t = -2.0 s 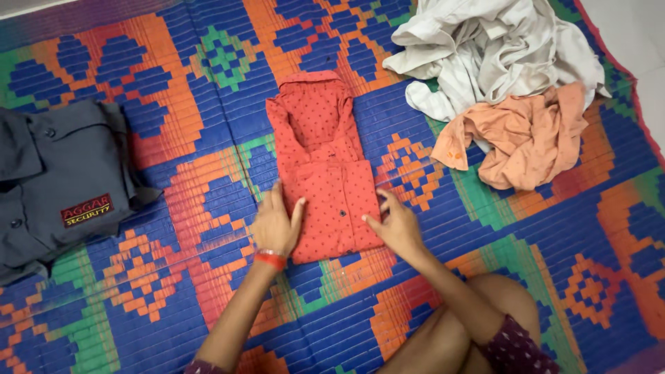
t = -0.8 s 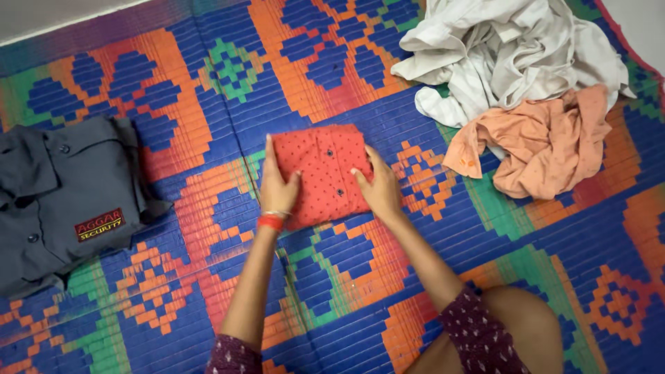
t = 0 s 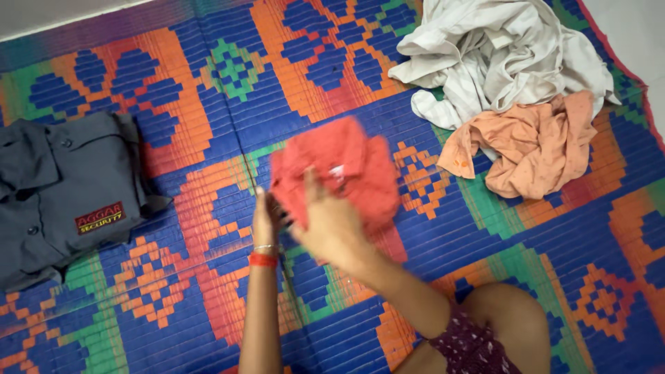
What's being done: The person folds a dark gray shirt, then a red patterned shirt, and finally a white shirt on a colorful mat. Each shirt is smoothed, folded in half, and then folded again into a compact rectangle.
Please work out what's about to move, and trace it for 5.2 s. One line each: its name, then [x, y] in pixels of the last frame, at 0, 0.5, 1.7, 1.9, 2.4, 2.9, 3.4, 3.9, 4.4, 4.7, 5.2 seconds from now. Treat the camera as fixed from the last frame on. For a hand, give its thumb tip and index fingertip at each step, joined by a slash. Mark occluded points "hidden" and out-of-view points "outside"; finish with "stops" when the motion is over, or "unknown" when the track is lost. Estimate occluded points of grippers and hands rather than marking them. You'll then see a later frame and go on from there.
red patterned shirt: [337, 175] [309, 210] [315, 204] [307, 207] [303, 199] stops
left hand: [257, 192]/[274, 192] [273, 212]/[267, 210] [298, 227]/[275, 202] [296, 227]/[275, 204] [282, 224]/[265, 209] [270, 237]/[263, 212] [321, 244]/[310, 207] [291, 218]/[270, 192] [283, 201]/[264, 175] [280, 196]/[256, 173] [272, 192]/[260, 170]
right hand: [297, 228]/[315, 169] [353, 220]/[364, 199] [365, 174]/[369, 167] [335, 203]/[345, 180] [336, 212]/[349, 184] [353, 202]/[364, 180] [331, 220]/[342, 190] [326, 204]/[334, 171] [329, 188]/[336, 157] [333, 173]/[347, 141] [335, 182]/[337, 151]

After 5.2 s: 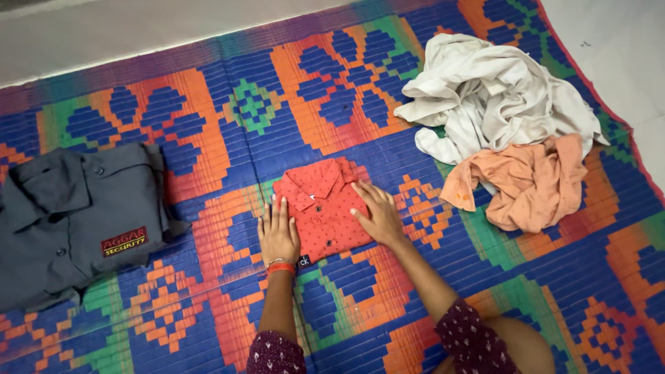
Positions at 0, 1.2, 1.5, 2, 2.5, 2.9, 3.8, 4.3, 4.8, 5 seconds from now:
left hand: [293, 218]/[283, 197] [285, 192]/[289, 194] [281, 193]/[284, 198] [277, 194]/[279, 195] [278, 194]/[282, 192] [271, 191]/[277, 188] [296, 233]/[288, 213] [328, 250]/[320, 220] [320, 238]/[313, 213] [316, 237]/[308, 213]
right hand: [353, 210]/[356, 181] [358, 180]/[364, 180] [359, 179]/[363, 178] [359, 176]/[363, 179] [357, 177]/[365, 183] [362, 177]/[365, 186] [352, 218]/[375, 193] [331, 265]/[334, 230] [332, 250]/[340, 221] [334, 246]/[340, 224]

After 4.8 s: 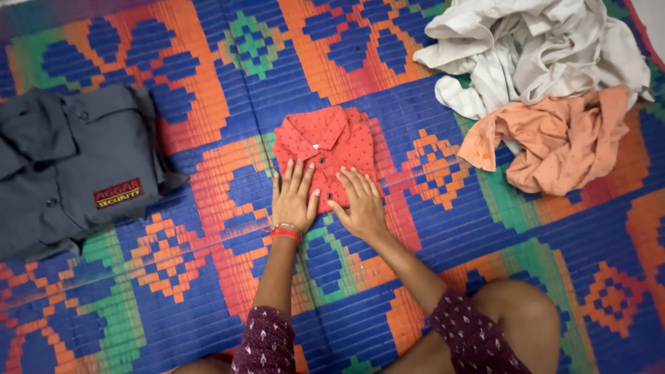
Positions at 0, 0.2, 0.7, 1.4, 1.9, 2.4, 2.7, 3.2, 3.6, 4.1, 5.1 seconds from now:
left hand: [319, 191]/[311, 165] [315, 191]/[306, 165] [285, 192]/[269, 169] [321, 198]/[305, 175] [303, 193]/[278, 172] [323, 195]/[307, 169] [320, 193]/[306, 169] [307, 189]/[288, 170] [281, 154]/[271, 156] [279, 146]/[279, 160] [272, 138]/[275, 160]
right hand: [331, 203]/[340, 174] [334, 200]/[340, 177] [358, 186]/[367, 164] [326, 201]/[336, 169] [348, 183]/[363, 156] [325, 197]/[326, 170] [326, 196]/[326, 170] [338, 184]/[354, 157] [349, 168]/[377, 142] [349, 143]/[369, 136] [358, 126]/[368, 141]

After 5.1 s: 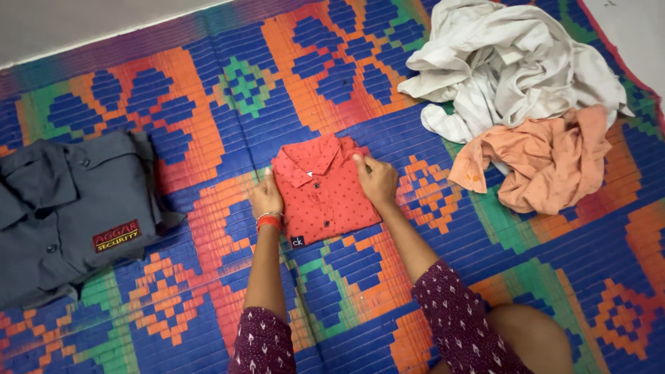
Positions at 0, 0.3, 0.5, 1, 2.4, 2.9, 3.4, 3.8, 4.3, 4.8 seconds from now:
left hand: [269, 170]/[273, 190] [297, 179]/[281, 176] [292, 175]/[283, 179] [285, 174]/[280, 181] [290, 169]/[288, 172] [317, 177]/[299, 182] [313, 179]/[301, 179] [311, 177]/[297, 182] [307, 174]/[297, 179] [311, 171]/[298, 178]
right hand: [352, 155]/[363, 169] [343, 168]/[364, 171] [345, 165]/[365, 171] [354, 158]/[366, 171] [334, 160]/[335, 157] [331, 167]/[335, 165] [331, 157]/[332, 157] [317, 170]/[324, 169] [323, 172]/[334, 170] [327, 169]/[333, 159]

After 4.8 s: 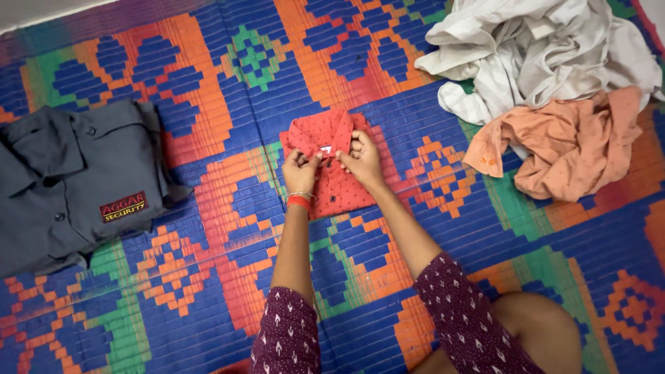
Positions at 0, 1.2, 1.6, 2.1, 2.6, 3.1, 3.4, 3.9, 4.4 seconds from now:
red patterned shirt: [329, 164] [329, 171] [329, 171] [329, 171] [332, 169] [334, 174] [338, 175] [333, 161] [271, 155]
left hand: [321, 156]/[308, 162] [330, 161]/[299, 138] [326, 154]/[295, 133] [326, 153]/[294, 134] [300, 190]/[283, 170] [298, 189]/[280, 168] [294, 187]/[282, 168] [297, 187]/[283, 170] [235, 185]/[202, 173]
right hand: [338, 154]/[345, 144] [342, 153]/[351, 126] [339, 149]/[355, 120] [337, 151]/[353, 122] [340, 152]/[356, 123] [363, 165]/[374, 156] [364, 185]/[368, 170] [359, 180]/[367, 151] [301, 167]/[307, 140]

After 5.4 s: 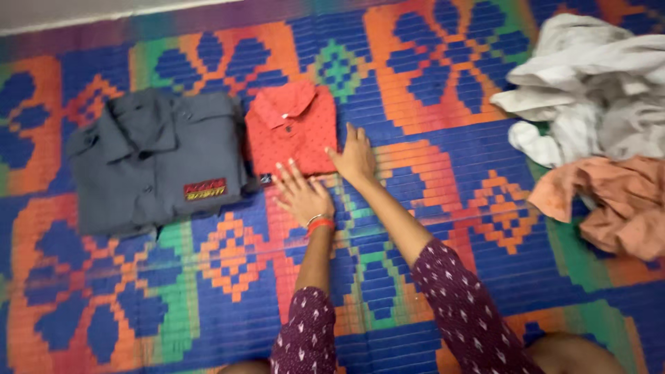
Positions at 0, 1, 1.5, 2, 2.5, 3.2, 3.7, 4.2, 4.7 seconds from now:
plain white shirt: [601, 96] [601, 96] [601, 96] [601, 96] [601, 96] [549, 143] [549, 182] [445, 228] [409, 167]
left hand: [312, 178]/[288, 159] [393, 181]/[386, 154] [428, 176]/[419, 152] [430, 177]/[421, 152] [434, 177]/[420, 148] [426, 176]/[415, 152] [423, 180]/[416, 154] [392, 206]/[388, 198] [470, 159]/[475, 144]
right hand: [328, 151]/[348, 125] [441, 184]/[450, 162] [445, 184]/[452, 162] [497, 130]/[524, 116] [408, 175]/[399, 166] [443, 241]/[438, 215] [478, 214]/[528, 189] [415, 261]/[403, 247] [570, 211]/[658, 217]

